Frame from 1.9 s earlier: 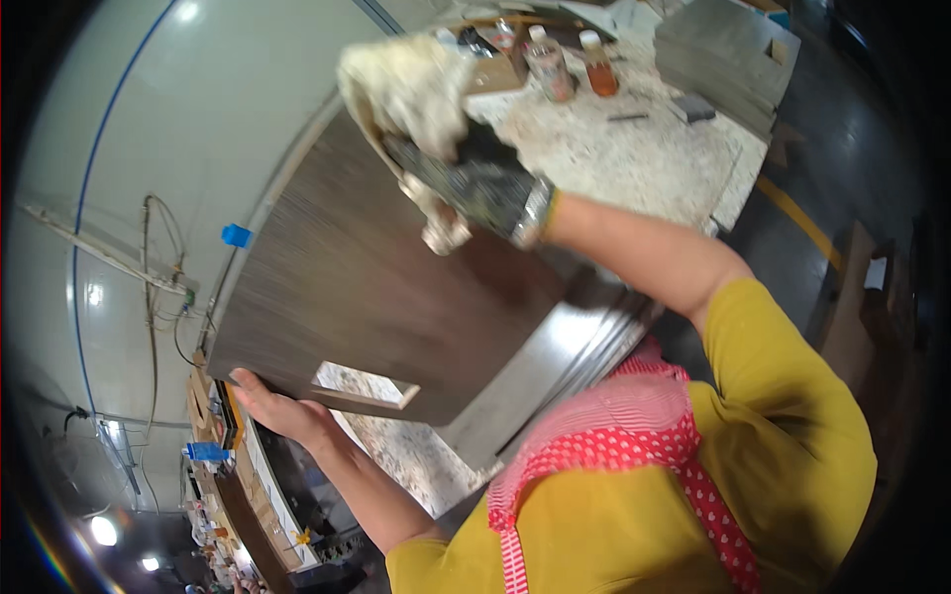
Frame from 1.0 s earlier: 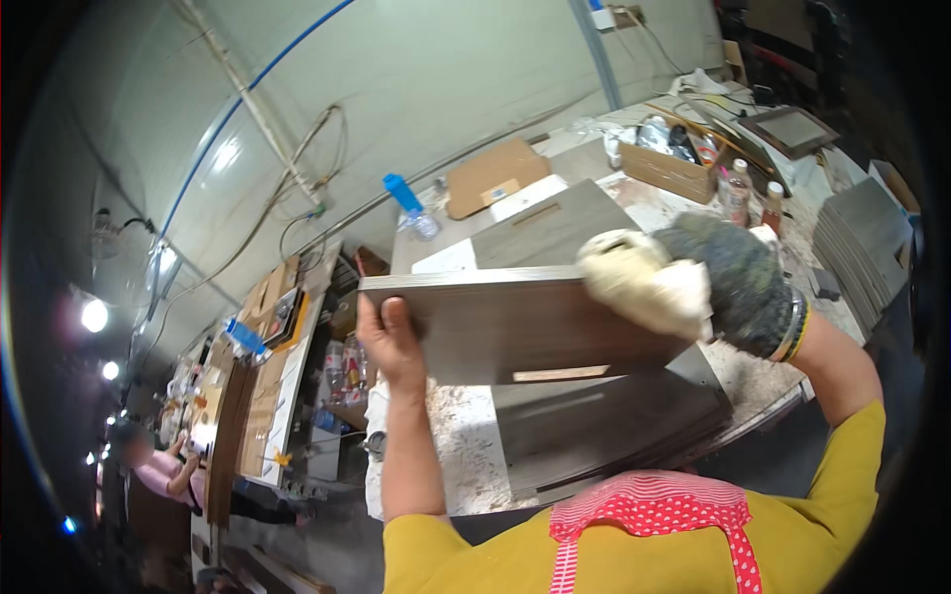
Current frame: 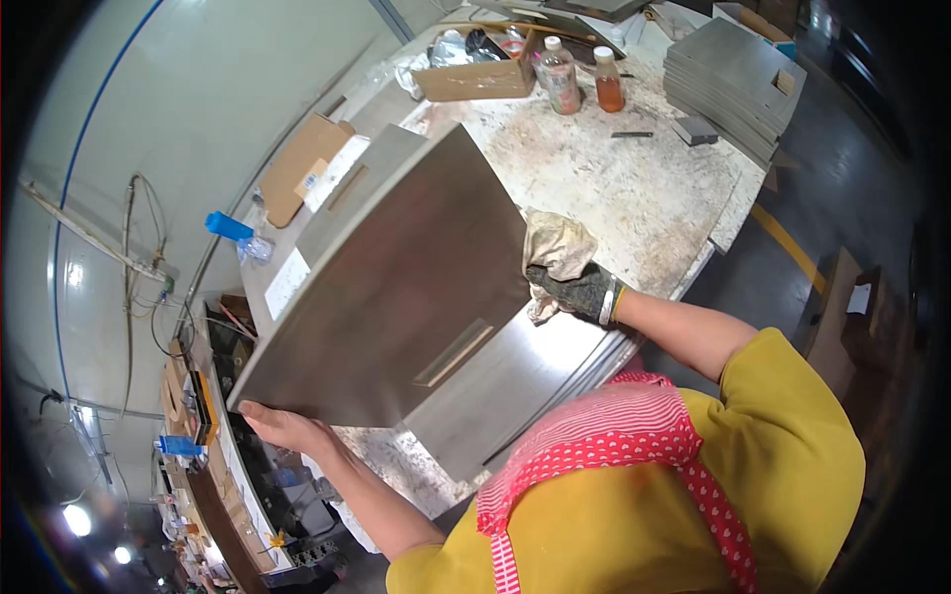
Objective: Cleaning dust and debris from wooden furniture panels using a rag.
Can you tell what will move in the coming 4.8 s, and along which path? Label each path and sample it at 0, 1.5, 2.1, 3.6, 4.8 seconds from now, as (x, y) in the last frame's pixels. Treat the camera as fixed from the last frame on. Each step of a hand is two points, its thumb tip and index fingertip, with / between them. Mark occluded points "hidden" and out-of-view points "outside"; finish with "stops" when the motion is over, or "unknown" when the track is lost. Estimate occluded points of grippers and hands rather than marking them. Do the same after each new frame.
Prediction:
stained off-white rag: (556, 249) (530, 272) (488, 123) (589, 33) (397, 246)
grey wooden panel with slot: (401, 290) (471, 355) (516, 388) stops
grey wooden panel with slot: (354, 186) (354, 186) (354, 186) (387, 352) (516, 221)
left hand: (240, 407)/(252, 385) (420, 402)/(400, 400) (336, 340)/(327, 334) (324, 424)/(311, 401) (322, 426)/(306, 402)
right hand: (530, 283)/(531, 283) (544, 308)/(528, 287) (512, 147)/(490, 135) (622, 121)/(603, 85) (324, 403)/(305, 387)

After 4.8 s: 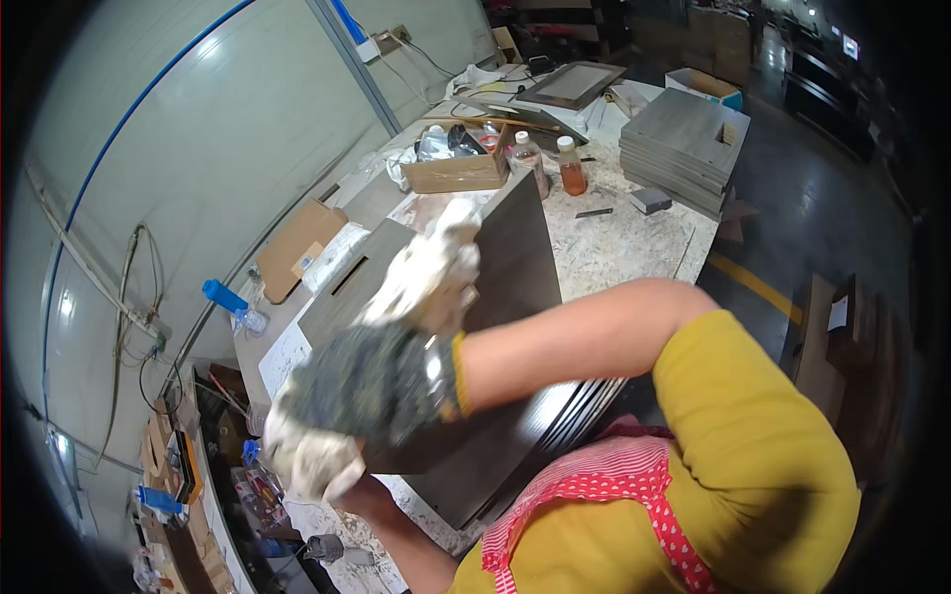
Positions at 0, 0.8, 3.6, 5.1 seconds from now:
stained off-white rag: (409, 297) (583, 283) (558, 319) (508, 168)
grey wooden panel with slot: (498, 282) (446, 353) (426, 360) (397, 356)
left hand: (325, 466)/(310, 444) (316, 450)/(301, 428) (322, 479)/(285, 467) (276, 477)/(259, 460)
right hand: (341, 422)/(325, 408) (563, 302)/(552, 293) (540, 340)/(524, 327) (524, 205)/(509, 182)

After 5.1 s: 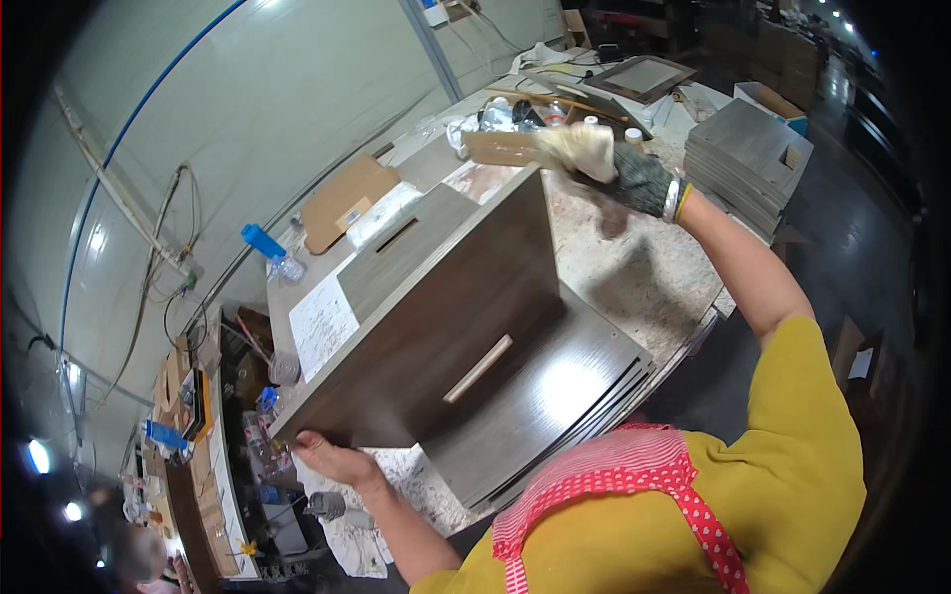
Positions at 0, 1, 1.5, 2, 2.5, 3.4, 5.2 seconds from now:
stained off-white rag: (580, 153) (566, 250) (423, 402) (576, 186) (635, 255) (575, 257) (524, 264)
grey wooden panel with slot: (438, 327) (443, 304) (458, 316) (439, 310) (514, 403) (498, 389) (527, 425)
grey wooden panel with slot: (401, 249) (401, 249) (401, 249) (401, 249) (401, 249) (401, 249) (456, 376)
left hand: (296, 437)/(281, 417) (258, 397)/(268, 375) (301, 361)/(314, 356) (292, 381)/(288, 370) (345, 473)/(355, 448) (412, 421)/(397, 409) (422, 457)/(420, 450)
right hand: (591, 193)/(577, 168) (576, 282)/(559, 262) (442, 398)/(404, 382) (580, 225)/(569, 205) (640, 334)/(628, 315) (566, 301)/(555, 288) (587, 319)/(565, 300)

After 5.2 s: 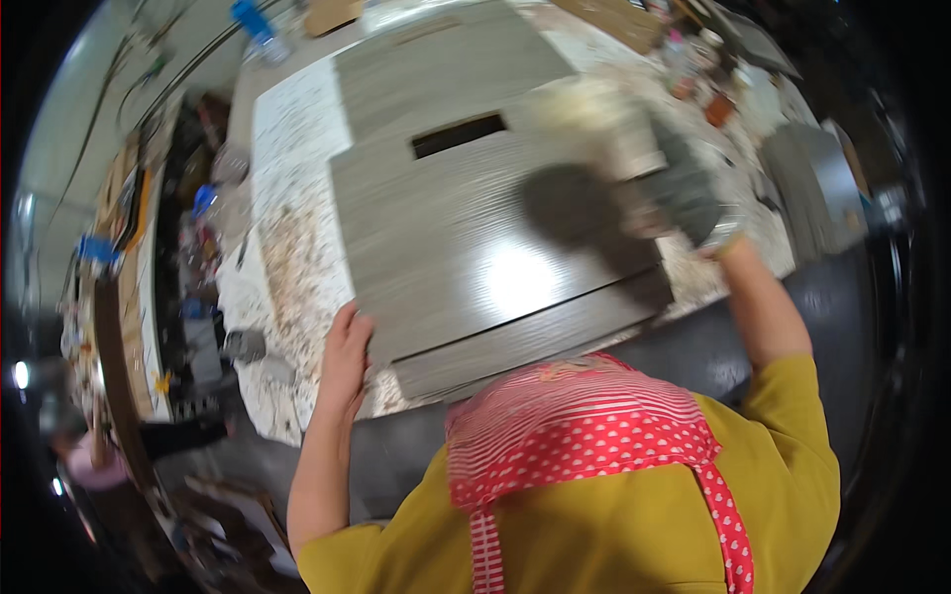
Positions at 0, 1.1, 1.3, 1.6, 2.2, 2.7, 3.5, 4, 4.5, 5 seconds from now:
stained off-white rag: (594, 122) (393, 211) (470, 106) (581, 111) (711, 85) (287, 271) (770, 43) (722, 125) (741, 79) outside
grey wooden panel with slot: (483, 238) (482, 228) (475, 240) (482, 218) (471, 189) (491, 241) (565, 168) (562, 68) hidden (320, 41)
left hand: (369, 320)/(367, 306) (365, 313)/(365, 292) (349, 307)/(349, 291) (328, 199)/(337, 200) (269, 287)/(255, 238) (280, 271)/(246, 235) (212, 254)/(204, 210) (194, 240)/(206, 196) unknown
right hand: (643, 225)/(625, 189) (400, 249)/(384, 232) (491, 114)/(486, 99) (597, 135)/(602, 117) (729, 118)/(726, 91) (415, 247)/(330, 193) (749, 88)/(744, 63) (690, 160)/(694, 142) (756, 162)/(785, 28) (659, 14)/outside

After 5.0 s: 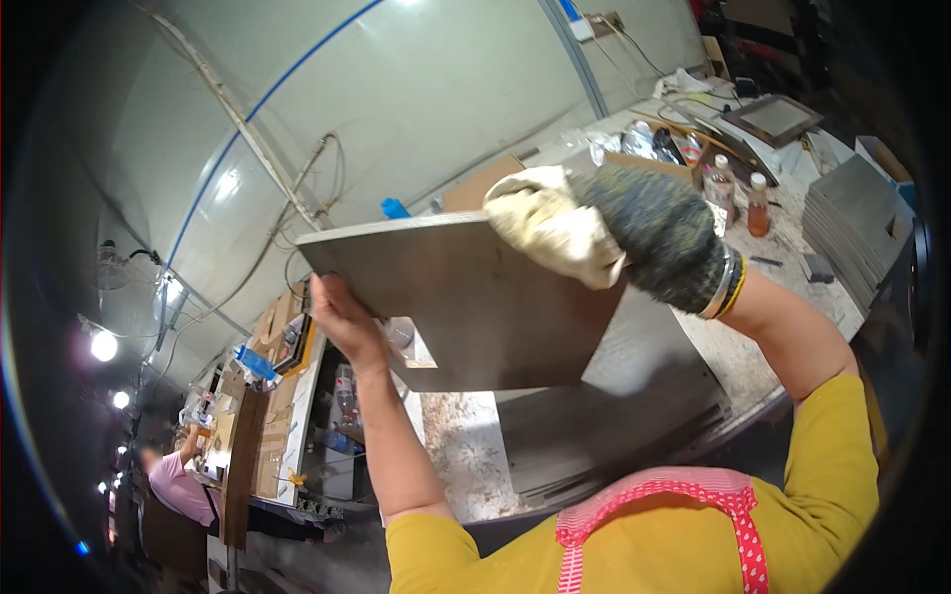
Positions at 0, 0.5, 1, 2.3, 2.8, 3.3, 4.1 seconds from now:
stained off-white rag: (553, 226) (581, 202) (610, 309) (651, 257) (579, 311) (653, 273) (615, 392)
grey wooden panel with slot: (468, 304) (478, 313) (465, 298) (479, 313) (465, 307) (563, 356) (567, 391)
left hand: (325, 273)/(343, 266) (299, 328)/(310, 307) (329, 357)/(339, 337) (276, 330)/(285, 318) (293, 338)/(303, 335) (347, 390)/(379, 382) (490, 439)/(476, 426)
right hand: (588, 234)/(572, 200) (584, 263)/(583, 238) (606, 344)/(601, 297) (647, 287)/(640, 262) (558, 331)/(562, 334) (658, 308)/(647, 292) (646, 404)/(624, 373)

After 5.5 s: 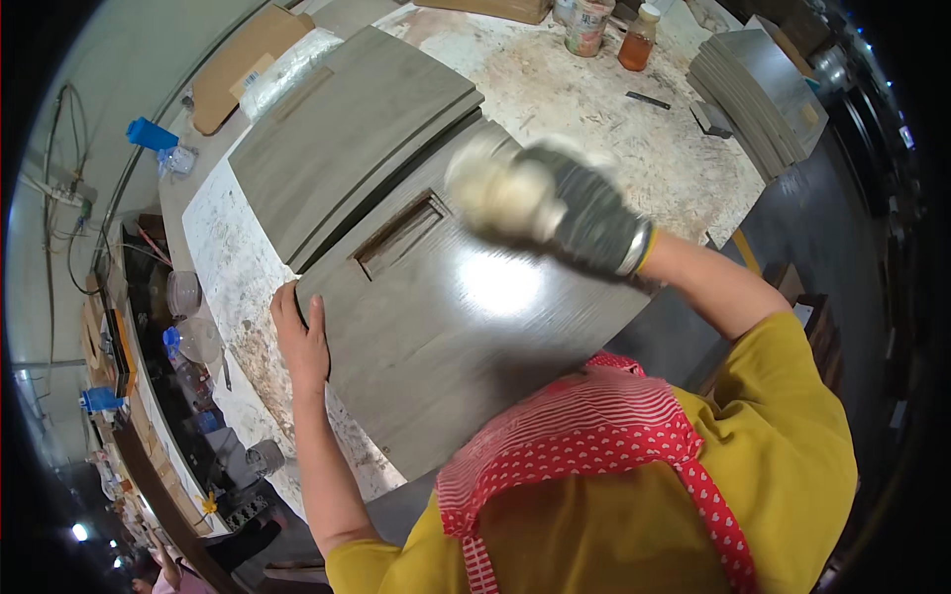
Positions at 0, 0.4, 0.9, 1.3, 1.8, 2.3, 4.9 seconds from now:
stained off-white rag: (501, 190) (451, 130) (481, 50) (467, 65) (544, 74) (500, 185) (186, 549)
grey wooden panel with slot: (349, 137) (349, 137) (349, 137) (338, 129) (342, 143) (392, 329) (458, 210)
left hand: (317, 298)/(294, 281) (318, 303)/(295, 286) (274, 258)/(265, 249) (260, 218)/(271, 227) (256, 256)/(259, 247) (355, 407)/(337, 370) (248, 399)/(225, 373)
right hand: (527, 207)/(528, 194) (475, 120)/(469, 112) (479, 71)/(489, 73) (465, 73)/(475, 82) (547, 86)/(542, 91) (576, 283)/(545, 261) (200, 512)/(173, 509)

